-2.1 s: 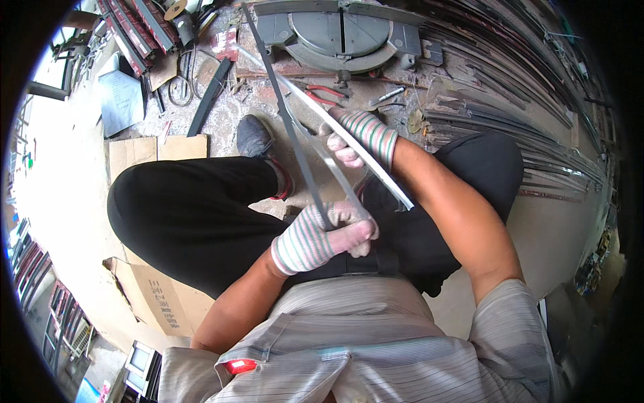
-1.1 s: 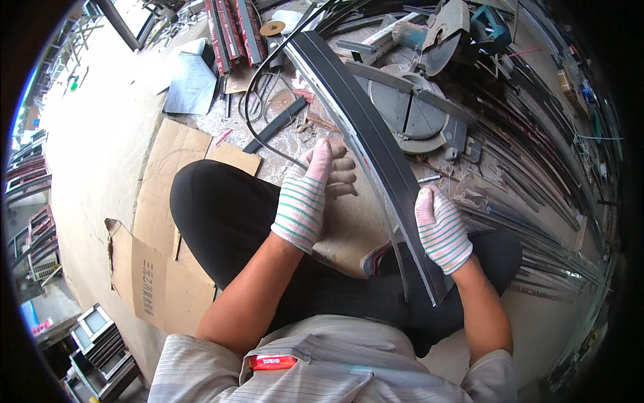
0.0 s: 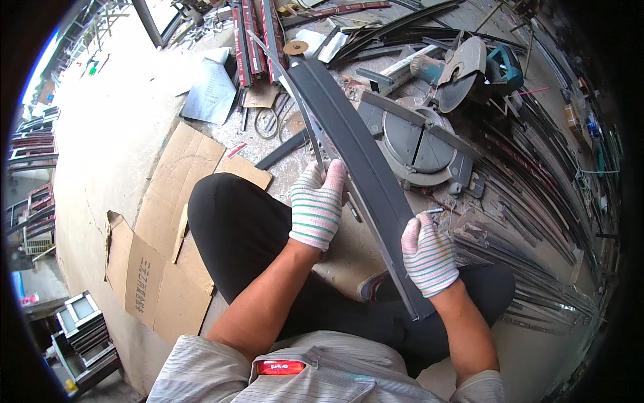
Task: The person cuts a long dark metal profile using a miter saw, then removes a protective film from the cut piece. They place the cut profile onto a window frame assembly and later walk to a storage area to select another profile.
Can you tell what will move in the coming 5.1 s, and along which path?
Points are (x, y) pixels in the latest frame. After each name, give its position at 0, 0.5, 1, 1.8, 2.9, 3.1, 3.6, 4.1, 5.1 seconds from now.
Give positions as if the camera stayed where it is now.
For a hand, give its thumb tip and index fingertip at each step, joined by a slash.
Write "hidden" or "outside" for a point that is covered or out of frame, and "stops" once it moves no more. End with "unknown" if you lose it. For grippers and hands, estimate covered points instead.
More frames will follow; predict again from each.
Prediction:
dark gray metal slat with white film backing: (364, 173) (357, 173) (355, 174) (371, 191) (361, 175) (360, 175) (362, 171) (361, 168) (427, 118)
thin flexible metal strip: (324, 169) (322, 173) (323, 168) (323, 158) (288, 151) (277, 150) (268, 125) (226, 89) (254, 80)
left hand: (341, 162)/(347, 170) (340, 166)/(344, 173) (339, 160)/(343, 168) (331, 151)/(338, 154) (282, 145)/(293, 153) (278, 143)/(291, 151) (248, 114)/(256, 116) (207, 74)/(206, 72) (242, 75)/(252, 88)
right hand: (411, 225)/(417, 220) (408, 218)/(413, 225) (405, 212)/(412, 215) (394, 210)/(382, 237) (389, 214)/(405, 208) (390, 212)/(403, 206) (412, 203)/(412, 213) (419, 204)/(419, 220) (464, 172)/(454, 181)

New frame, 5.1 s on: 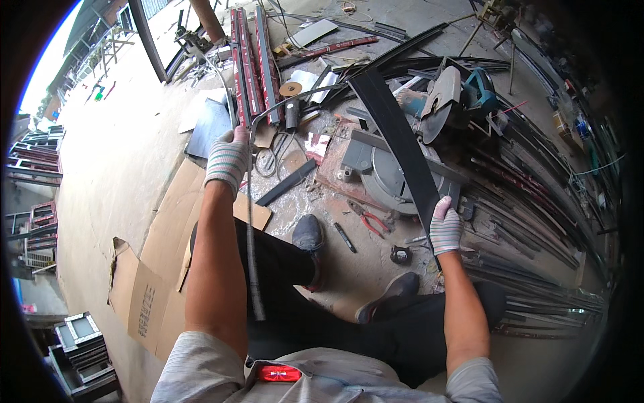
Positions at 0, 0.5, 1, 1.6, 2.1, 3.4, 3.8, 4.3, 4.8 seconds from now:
dark gray metal slat with white film backing: (408, 151) (428, 138) (418, 154) (405, 161) (402, 152) (378, 207) (403, 230) stops
thin flexible metal strip: (252, 126) (266, 108) (327, 97) (316, 104) (318, 104) (270, 142) (306, 156) (341, 129) (366, 197)
left hand: (241, 122)/(250, 133) (269, 109)/(277, 111) (335, 104)/(348, 118) (331, 110)/(338, 115) (323, 117)/(325, 119) (258, 91)/(274, 95) (269, 95)/(286, 96) (288, 106)/(304, 102) (365, 222)/(374, 224)
right hand: (445, 197)/(438, 206) (481, 203)/(476, 213) (479, 214)/(473, 224) (456, 212)/(447, 227) (476, 210)/(470, 226) (420, 220)/(427, 228) (356, 221)/(348, 218) (359, 212)/(350, 223) (373, 161)/(369, 166)

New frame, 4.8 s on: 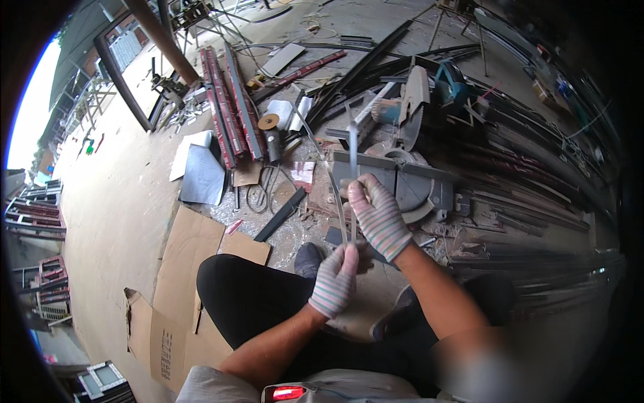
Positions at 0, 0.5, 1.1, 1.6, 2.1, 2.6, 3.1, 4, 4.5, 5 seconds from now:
thin flexible metal strip: (351, 222) (341, 206) (392, 231) (397, 232) (411, 256) (378, 227) (367, 247) (356, 244) (515, 152) hidden
left hand: (354, 247)/(366, 245) (356, 261)/(347, 231) (402, 259)/(391, 218) (399, 251)/(401, 233) (410, 276)/(408, 271) (366, 226)/(374, 232) (356, 214)/(367, 219) (337, 205)/(363, 215) (357, 222)/(372, 226) (338, 218)/(347, 219)
right hand: (351, 186)/(349, 191) (359, 218)/(360, 211) (402, 213)/(401, 209) (412, 205)/(406, 204) (449, 193)/(428, 191) (392, 247)/(394, 238) (370, 262)/(370, 257) (364, 263)/(364, 260) (504, 165)/(503, 160) (456, 191)/(459, 194)

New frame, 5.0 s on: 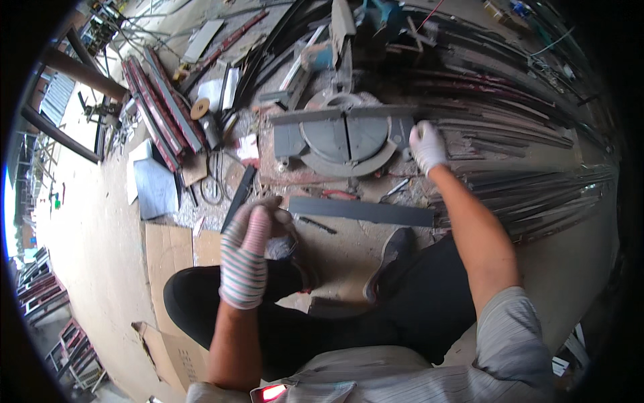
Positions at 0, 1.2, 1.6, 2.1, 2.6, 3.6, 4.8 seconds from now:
dark gray metal slat with white film backing: (362, 211) (295, 217) (29, 206) hidden hidden hidden hidden
left hand: (259, 209)/(277, 203) (313, 224)/(312, 229) (83, 235)/(111, 237) unknown
right hand: (413, 126)/(419, 128) (368, 238)/(369, 226) (128, 258)/(177, 233) unknown

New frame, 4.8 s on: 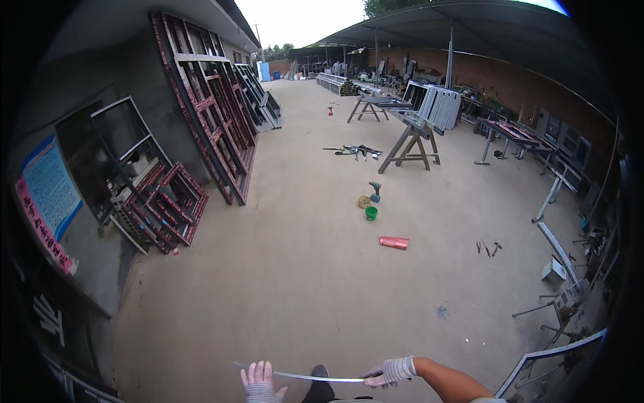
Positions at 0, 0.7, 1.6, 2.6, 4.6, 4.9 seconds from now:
dark gray metal slat with white film backing: (314, 378) (311, 235) (312, 134) (318, 111) (361, 94) (369, 98)
left hand: (282, 386)/(268, 364) (285, 250)/(280, 227) (304, 148)/(301, 149) (316, 114)/(317, 118) (357, 96)/(355, 98) (366, 98)/(363, 100)
right hand: (364, 384)/(366, 382) (344, 226)/(350, 246) (370, 187)/(370, 190) (355, 148)/(354, 150) (380, 105)/(382, 105) (382, 106)/(385, 106)

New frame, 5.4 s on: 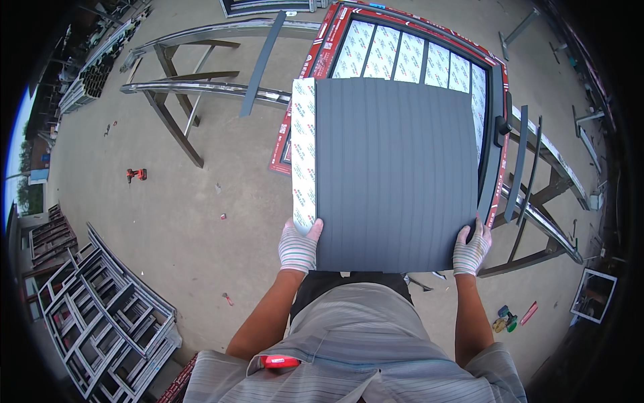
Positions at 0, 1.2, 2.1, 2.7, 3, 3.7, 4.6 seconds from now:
dark gray metal slat with white film backing: (304, 171) (316, 200) (297, 171) (306, 174) (306, 174) (308, 171) (314, 144)
left hand: (320, 222)/(300, 221) (221, 250)/(202, 220) (292, 218)/(295, 216) (300, 223)/(299, 221) (299, 222)/(297, 219) (301, 218)/(299, 214) (302, 190)/(291, 183)
right hand: (470, 228)/(481, 217) (358, 194)/(351, 180) (318, 202)/(322, 194) (469, 217)/(482, 207) (470, 223)/(483, 213) (469, 231)/(482, 220) (453, 243)/(473, 234)

